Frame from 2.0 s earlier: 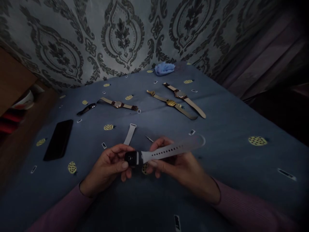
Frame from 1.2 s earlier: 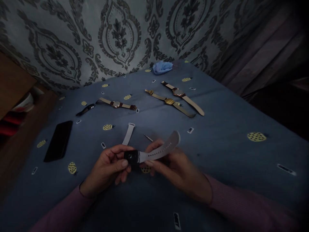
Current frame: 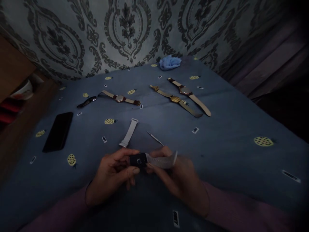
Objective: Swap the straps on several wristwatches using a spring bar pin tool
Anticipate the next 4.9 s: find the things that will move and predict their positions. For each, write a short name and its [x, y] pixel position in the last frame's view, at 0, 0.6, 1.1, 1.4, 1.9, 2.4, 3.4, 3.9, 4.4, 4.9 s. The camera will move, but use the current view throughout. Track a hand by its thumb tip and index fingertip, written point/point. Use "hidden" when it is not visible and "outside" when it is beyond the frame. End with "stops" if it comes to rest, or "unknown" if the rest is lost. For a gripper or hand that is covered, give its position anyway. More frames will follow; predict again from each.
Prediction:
black smartwatch case: [138, 160] [136, 156] [136, 157] [131, 156] [136, 159] [132, 150] [110, 137] [111, 138] [106, 134] [110, 136]
long grey perforated strap: [163, 162] [149, 144] [143, 146] [166, 177] [149, 205] [114, 159] [84, 134] [85, 140] [83, 140] [82, 142]
short grey buckle strap: [129, 133] [129, 133] [129, 133] [129, 133] [129, 133] [129, 133] [127, 144] [136, 158] [116, 125] [135, 127]
left hand: [141, 170]/[141, 156] [135, 159]/[140, 149] [137, 161]/[139, 159] [131, 156]/[134, 148] [130, 152]/[131, 151] [132, 158]/[135, 143] [109, 138]/[114, 131] [110, 139]/[114, 131] [106, 135]/[108, 129] [110, 138]/[113, 131]
right hand: [149, 162]/[150, 164] [143, 163]/[145, 155] [142, 164]/[145, 160] [143, 166]/[143, 160] [134, 163]/[138, 156] [128, 152]/[126, 148] [130, 145]/[128, 143] [114, 147]/[125, 144] [113, 149]/[116, 136] [122, 132]/[126, 128]

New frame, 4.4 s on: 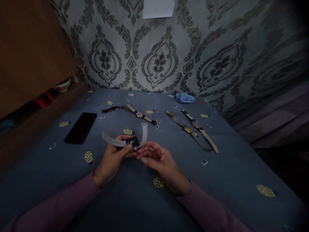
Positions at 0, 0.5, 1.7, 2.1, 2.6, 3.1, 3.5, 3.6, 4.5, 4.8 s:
black smartwatch case: [132, 142] [136, 145] [139, 148] [139, 148] [139, 149] [141, 154] [140, 150] stops
long grey perforated strap: [113, 141] [111, 143] [116, 136] [116, 135] [115, 137] [131, 148] [124, 146] [125, 147] [146, 162] [115, 144]
short grey buckle strap: [144, 137] [160, 144] [165, 148] [162, 147] [158, 149] [155, 153] [161, 151] [161, 152] [155, 176] [160, 153]
left hand: [136, 143]/[133, 138] [138, 146]/[137, 141] [139, 148]/[140, 144] [138, 147]/[139, 143] [140, 149]/[142, 143] [143, 155]/[141, 151] [142, 152]/[140, 145] [141, 151]/[139, 145] [140, 158]/[143, 149] [140, 152]/[141, 145]
right hand: [140, 158]/[140, 147] [151, 145]/[149, 142] [149, 151]/[151, 148] [150, 152]/[150, 144] [149, 154]/[149, 146] [148, 157]/[148, 154] [148, 154]/[147, 147] [147, 154]/[147, 147] [147, 161]/[145, 155] [147, 154]/[147, 147]

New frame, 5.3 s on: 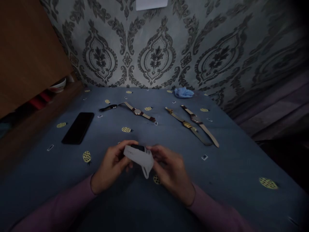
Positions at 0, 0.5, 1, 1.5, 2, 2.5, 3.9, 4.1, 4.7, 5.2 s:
black smartwatch case: [138, 148] [134, 150] [136, 149] [136, 147] [136, 148] [137, 149] [138, 151] [137, 151] [137, 153] [138, 155]
long grey perforated strap: [138, 157] [141, 143] [126, 138] [112, 132] [114, 134] [115, 134] [132, 159] [138, 161] [135, 193] [139, 198]
short grey buckle strap: [147, 171] [145, 154] [165, 155] [166, 152] [168, 160] [166, 156] [161, 167] [159, 171] [158, 171] [159, 176]
left hand: [136, 154]/[139, 146] [138, 153]/[141, 149] [137, 148]/[138, 143] [133, 146]/[137, 142] [134, 147]/[138, 143] [135, 148]/[139, 144] [134, 155]/[140, 149] [136, 156]/[141, 150] [135, 159]/[139, 149] [135, 160]/[141, 151]
right hand: [148, 158]/[144, 154] [142, 158]/[144, 154] [145, 150]/[144, 144] [145, 153]/[145, 145] [144, 156]/[147, 150] [142, 156]/[145, 154] [148, 161]/[144, 159] [147, 164]/[143, 162] [144, 156]/[143, 151] [147, 159]/[142, 153]

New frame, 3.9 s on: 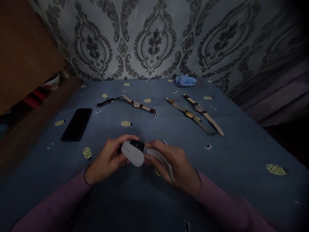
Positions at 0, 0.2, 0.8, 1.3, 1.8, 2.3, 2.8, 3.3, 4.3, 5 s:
black smartwatch case: [138, 145] [137, 144] [136, 146] [137, 149] [135, 144] [135, 145] [133, 143] [140, 159] [133, 139] [131, 138]
long grey perforated strap: [132, 153] [139, 155] [136, 188] [140, 193] [126, 185] [140, 184] [102, 166] [104, 185] [110, 156] [103, 150]
short grey buckle strap: [163, 160] [161, 163] [159, 164] [160, 169] [168, 159] [155, 162] [130, 167] [132, 185] [140, 187] [139, 179]
left hand: [134, 149]/[140, 143] [136, 150]/[141, 143] [135, 153]/[139, 143] [134, 154]/[141, 145] [133, 149]/[137, 140] [132, 150]/[141, 140] [133, 145]/[136, 138] [139, 163]/[148, 153] [136, 142]/[130, 140] [134, 139]/[130, 140]
right hand: [149, 154]/[145, 152] [148, 157]/[144, 155] [144, 150]/[142, 144] [148, 153]/[141, 147] [144, 147]/[142, 147] [145, 151]/[139, 144] [149, 144]/[144, 145] [150, 155]/[146, 155] [146, 153]/[143, 152] [137, 189]/[142, 192]

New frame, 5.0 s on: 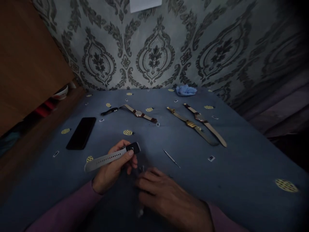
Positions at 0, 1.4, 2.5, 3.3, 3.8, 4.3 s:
black smartwatch case: [133, 149] [137, 157] [137, 158] [140, 162] [140, 165] [140, 166]
long grey perforated strap: [105, 160] [106, 155] [107, 155] [111, 147] [114, 148] [131, 174]
short grey buckle strap: [141, 191] [174, 152] [177, 157] [168, 166] [166, 168] [161, 172]
left hand: [135, 149]/[132, 150] [135, 155]/[140, 152] [136, 156]/[141, 154] [138, 159]/[141, 159] [141, 160]/[141, 160] [143, 166]/[141, 161]
right hand: [138, 202]/[144, 205] [157, 155]/[158, 157] [156, 162]/[153, 160] [152, 170]/[150, 165] [151, 172]/[150, 169] [151, 173]/[152, 175]

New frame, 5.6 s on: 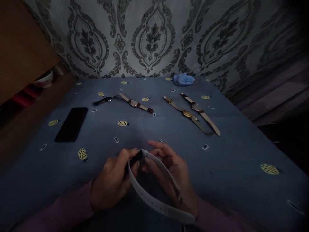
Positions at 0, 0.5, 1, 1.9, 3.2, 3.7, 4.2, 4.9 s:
black smartwatch case: [137, 157] [139, 161] [141, 156] [136, 155] [136, 151] [136, 151] [136, 150] [137, 157]
long grey perforated strap: [150, 200] [141, 204] [145, 205] [121, 194] [107, 138] [107, 138] [103, 156] [149, 204]
short grey buckle strap: [166, 171] [164, 183] [169, 173] [169, 176] [172, 164] [171, 164] [171, 162] [164, 174]
left hand: [136, 164]/[143, 155] [139, 168]/[146, 161] [137, 162]/[145, 157] [136, 159]/[140, 156] [134, 146]/[138, 150] [135, 147]/[138, 148] [137, 149]/[137, 146] [137, 163]/[140, 155]
right hand: [145, 156]/[148, 143] [148, 163]/[139, 161] [145, 158]/[142, 160] [144, 158]/[142, 161] [146, 152]/[143, 151] [145, 153]/[142, 153] [145, 153]/[145, 153] [145, 156]/[141, 157]

